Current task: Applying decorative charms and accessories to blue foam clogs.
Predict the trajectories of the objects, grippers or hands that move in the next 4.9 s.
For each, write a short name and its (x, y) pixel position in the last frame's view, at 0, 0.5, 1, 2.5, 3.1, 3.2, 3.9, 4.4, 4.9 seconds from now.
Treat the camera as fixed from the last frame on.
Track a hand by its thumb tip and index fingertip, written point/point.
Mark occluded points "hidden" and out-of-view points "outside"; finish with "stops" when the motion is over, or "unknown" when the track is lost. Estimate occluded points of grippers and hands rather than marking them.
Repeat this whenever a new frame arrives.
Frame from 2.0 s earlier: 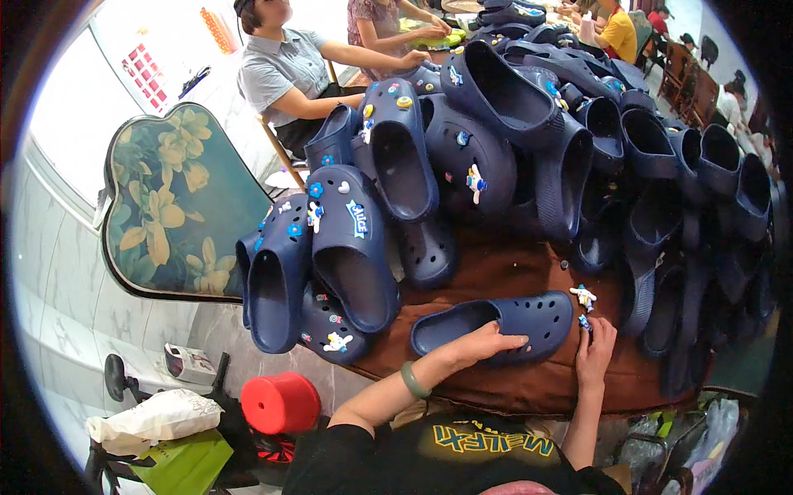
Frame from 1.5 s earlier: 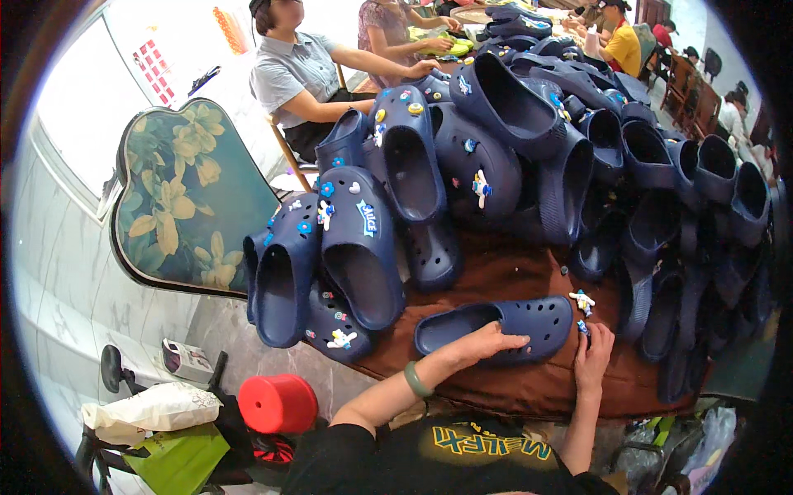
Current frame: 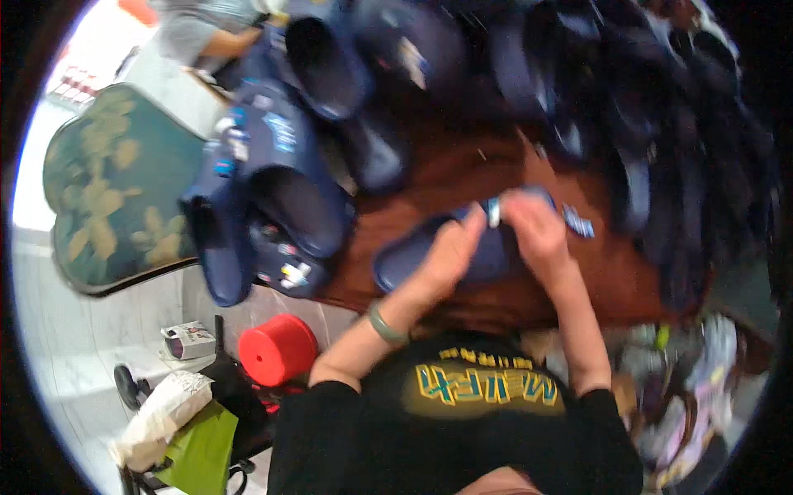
navy blue foam clog: (465, 241) (467, 246) (467, 248) (467, 245) (477, 241) (480, 242) (487, 233) (485, 217) (477, 226)
white long-eared cartoon charm: (493, 212) (501, 212) (498, 215) (502, 210) (502, 204) (504, 204) (507, 205) (504, 181) (508, 194)
blue ALICE lettering charm: (577, 223) (577, 223) (577, 223) (577, 223) (577, 223) (577, 223) (577, 223) (557, 228) (511, 250)
left hand: (478, 214)/(485, 231) (491, 217)/(504, 219) (493, 224)/(503, 222) (500, 229)/(508, 230) (493, 223)/(504, 220) (495, 225)/(505, 222) (501, 238)/(506, 227) (503, 204)/(505, 205) (507, 223)/(501, 222)
right hand: (514, 216)/(508, 206) (513, 215)/(509, 209) (510, 226)/(504, 213) (517, 222)/(515, 208) (516, 216)/(513, 200) (519, 211)/(514, 199) (573, 215)/(574, 197) (560, 238)/(562, 226) (523, 269)/(513, 251)

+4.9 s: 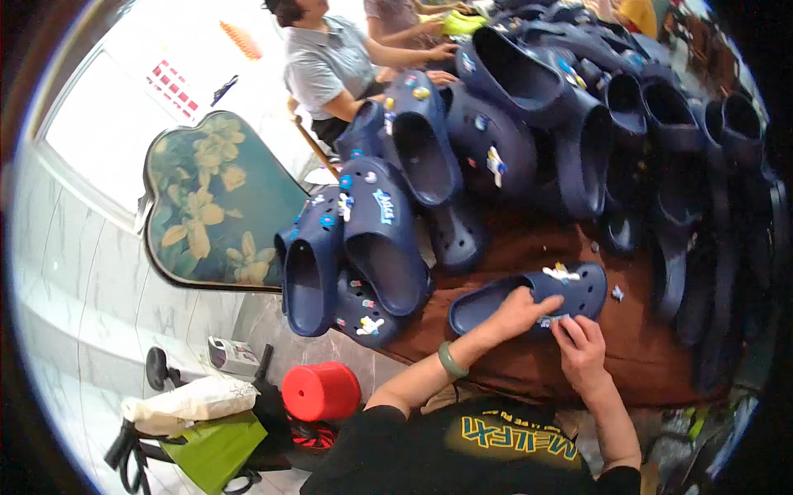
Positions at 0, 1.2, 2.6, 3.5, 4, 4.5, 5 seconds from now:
navy blue foam clog: (530, 301) (540, 295) (530, 291) (527, 292) (531, 296) (522, 314) (519, 314)
white long-eared cartoon charm: (560, 273) (556, 265) (557, 265) (554, 263) (547, 266) (537, 286) (537, 286)
blue ALICE lettering charm: (554, 321) (564, 313) (553, 309) (554, 313) (557, 318) (546, 337) (545, 335)
lavender mouse-head charm: (617, 293) (617, 291) (579, 290) (580, 295) (582, 299) (577, 320) (575, 318)
left hand: (556, 299)/(551, 299) (554, 320)/(554, 293) (554, 321)/(553, 303) (552, 318)/(553, 290) (550, 327)/(554, 302) (536, 342)/(536, 313) (538, 344)/(538, 316)
right hand: (565, 342)/(558, 324) (608, 296)/(613, 283) (580, 299)/(605, 265) (578, 296)/(593, 271) (572, 295)/(601, 266) (590, 249)/(589, 233) (585, 244)/(592, 241)

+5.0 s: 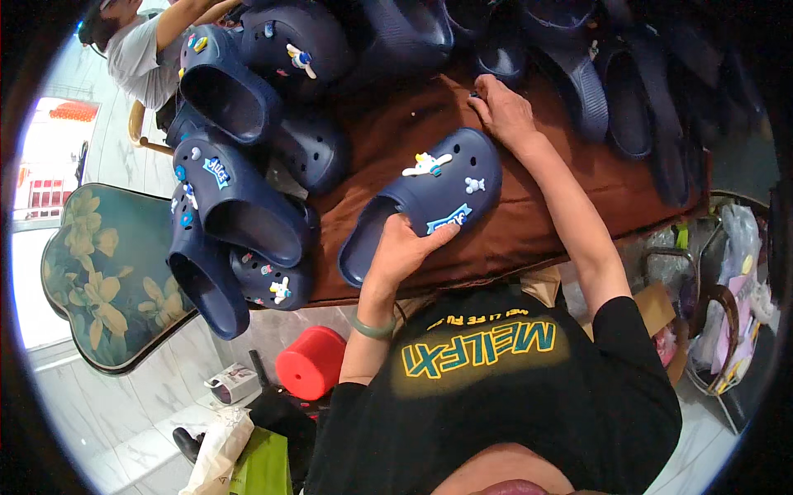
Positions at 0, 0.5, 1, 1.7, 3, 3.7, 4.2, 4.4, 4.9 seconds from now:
navy blue foam clog: (421, 203) (427, 201) (427, 213) (420, 211) (566, 42) outside outside stops
navy blue foam clog: (403, 35) (403, 35) (403, 35) (403, 35) (403, 35) (397, 4) (395, 126) (413, 185) (417, 203)
white long-eared cartoon charm: (426, 163) (429, 163) (439, 173) (434, 169) outside outside outside outside outside
blue ALICE lettering charm: (450, 219) (452, 217) (467, 229) (459, 224) (618, 69) hidden hidden hidden hidden
lavender mouse-head charm: (475, 184) (477, 182) (488, 193) (479, 188) (626, 6) hidden hidden hidden hidden
small round gray charm: (475, 94) (477, 139) hidden hidden outside hidden hidden hidden hidden
blue flower charm: hidden hidden hidden hidden hidden hidden (409, 33) (448, 106) hidden
black and white cartoon charm: hidden hidden hidden hidden hidden hidden (383, 58) (428, 118) (443, 149)
yellow donut charm: hidden hidden hidden hidden hidden hidden (447, 53) (481, 131) (487, 171)
lavender heart charm: hidden hidden hidden hidden hidden hidden (433, 39) (443, 56) (465, 101)
white long-eared cartoon charm: hidden hidden hidden hidden hidden hidden (438, 105) (465, 172) (465, 208)
left hand: (458, 226)/(445, 195) (458, 223)/(447, 204) (462, 243)/(451, 220) (459, 234)/(445, 221) (498, 154)/(493, 136) (410, 59)/(381, 22) (345, 215)/(346, 160) (360, 239)/(363, 193) (453, 202)/(450, 187)
right hand: (470, 97)/(477, 91) (481, 146)/(479, 133) (488, 177)/(493, 167) (473, 171)/(478, 160) (551, 132)/(635, 76) outside outside (462, 105)/(445, 86) (469, 154)/(454, 127)

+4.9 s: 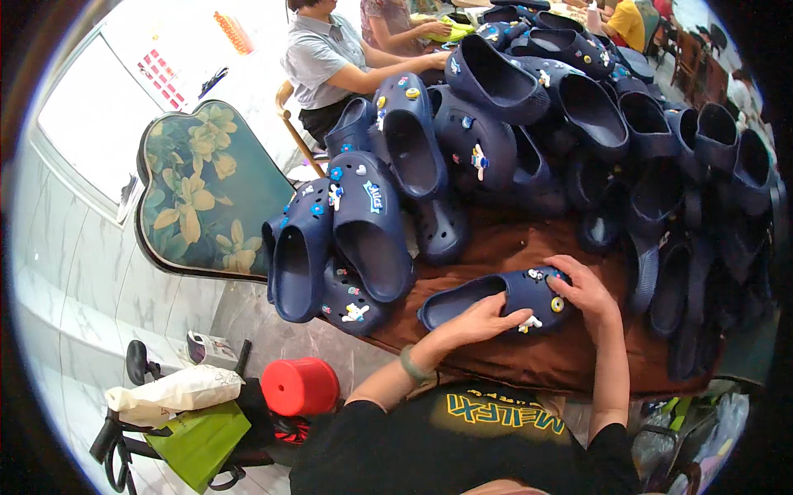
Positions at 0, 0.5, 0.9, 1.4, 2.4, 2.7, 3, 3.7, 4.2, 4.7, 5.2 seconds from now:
navy blue foam clog: (502, 303) (518, 296) (526, 286) (513, 295) (509, 295) (508, 298) (510, 292) (511, 297) (509, 300) (521, 280) (523, 282)
black and white cartoon charm: (537, 275) (538, 267) (538, 257) hidden hidden hidden hidden hidden hidden hidden hidden
yellow donut charm: (558, 303) (565, 296) (569, 280) hidden hidden hidden hidden hidden hidden (570, 278) (567, 273)
lavender heart charm: (566, 248) (562, 284) (565, 268) hidden hidden hidden hidden hidden hidden (569, 265) (565, 260)
white long-eared cartoon charm: (530, 323) (529, 317) (536, 304) (543, 312) (549, 311) (546, 311) (546, 309) (548, 312) (548, 311) (539, 300) (538, 297)
left hand: (528, 314)/(528, 304) (537, 300)/(541, 293) (537, 283)/(543, 276) (542, 301)/(549, 284) (546, 300)/(552, 283) (542, 299)/(548, 278) (546, 298)/(551, 281) (544, 304)/(550, 280) (542, 301)/(549, 279) (537, 281)/(549, 275) (533, 280)/(546, 267)
right hand: (551, 286)/(548, 263) (556, 256)/(552, 253) (585, 270)/(580, 262) (537, 265)/(536, 265) (546, 264)/(556, 263) (543, 262)/(552, 263) (546, 264)/(558, 264) (548, 265)/(558, 269) (551, 262)/(560, 268) (621, 228)/(608, 246) (552, 276)/(574, 265)

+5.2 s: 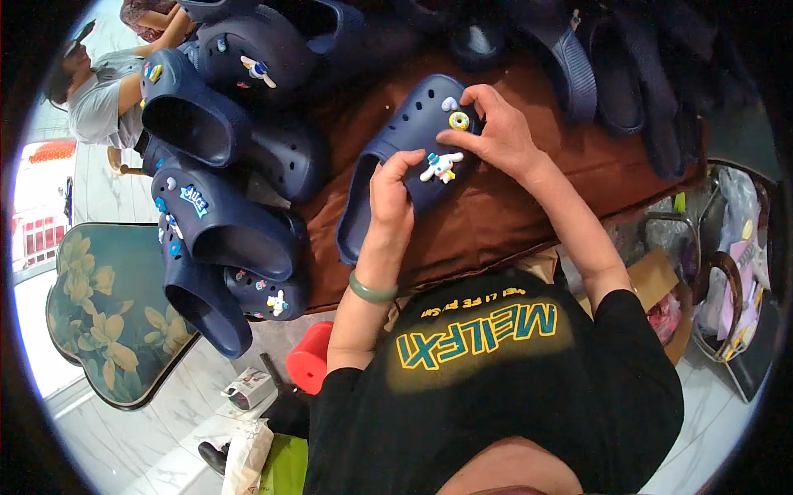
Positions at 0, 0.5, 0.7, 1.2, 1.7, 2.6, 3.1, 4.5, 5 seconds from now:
yellow donut charm: (458, 120) (487, 87) (487, 92) hidden hidden (489, 100) stops
lavender heart charm: (449, 104) (448, 103) (450, 102) (449, 97) hidden hidden hidden hidden (475, 91)
white long-eared cartoon charm: (441, 166) (440, 167) (441, 166) (440, 165) (439, 164) (453, 166) (469, 225) (452, 191) (445, 179)
left hand: (420, 153)/(430, 125) (419, 156)/(432, 132) (422, 155)/(434, 129) (417, 157)/(432, 146) (413, 149)/(417, 138) (428, 143)/(438, 143) (433, 148)/(447, 150) (441, 170)/(438, 157) (448, 177)/(447, 181)
right hand: (445, 132)/(465, 102) (490, 72)/(477, 84) (455, 94)/(472, 88) (438, 98)/(463, 91) (470, 84)/(478, 83) (452, 172)/(458, 160) (472, 226)/(478, 218) (456, 184)/(462, 173) (467, 186)/(462, 174)

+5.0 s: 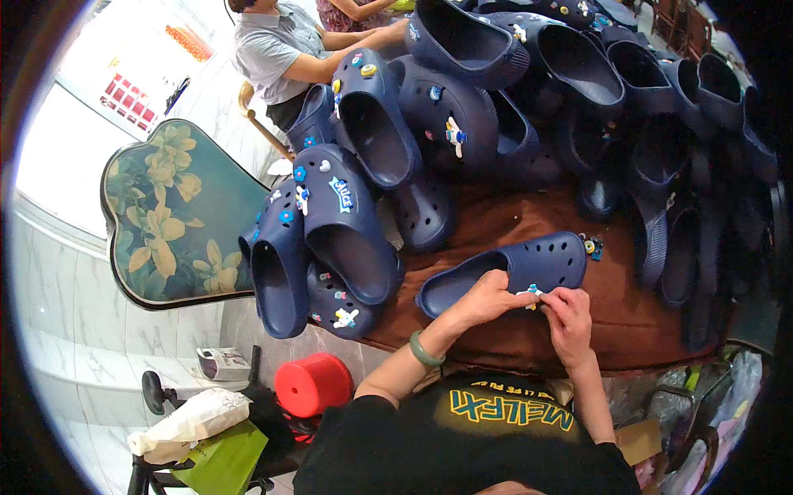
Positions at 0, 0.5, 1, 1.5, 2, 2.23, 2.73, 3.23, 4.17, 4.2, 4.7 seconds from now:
navy blue foam clog: (506, 275) (499, 280) (500, 290) (483, 294) (489, 295) (492, 300) (497, 292) (496, 291) (501, 282) (499, 283) (493, 297)
yellow donut charm: (589, 246) (587, 249) (586, 252) (522, 263) (525, 265) (526, 265) (529, 257) (528, 261) (530, 257) (528, 257) (528, 265)
lavender heart charm: (582, 236) (582, 236) (582, 236) (582, 236) (582, 236) (582, 236) (582, 236) (575, 244) (557, 260) (555, 260) (555, 270)
white long-eared cartoon charm: (533, 296) (525, 303) (507, 319) (512, 314) stops
left hand: (537, 295)/(531, 298) (520, 306)/(516, 294) (500, 300)/(501, 292) (506, 287)/(513, 276) (517, 290)/(526, 279) (517, 292)/(526, 281) (509, 286)/(516, 272) (503, 288)/(510, 273) (505, 289)/(512, 273) (504, 290)/(511, 273) (512, 296)/(522, 285)
right hand: (544, 308)/(547, 298) (582, 271)/(583, 266) (582, 259)/(588, 245) (529, 269)/(527, 252) (537, 270)/(533, 257) (531, 269)/(529, 259) (531, 264)/(530, 254) (544, 259)/(543, 249) (567, 275)/(563, 263) (567, 276)/(562, 263) (561, 290)/(561, 274)

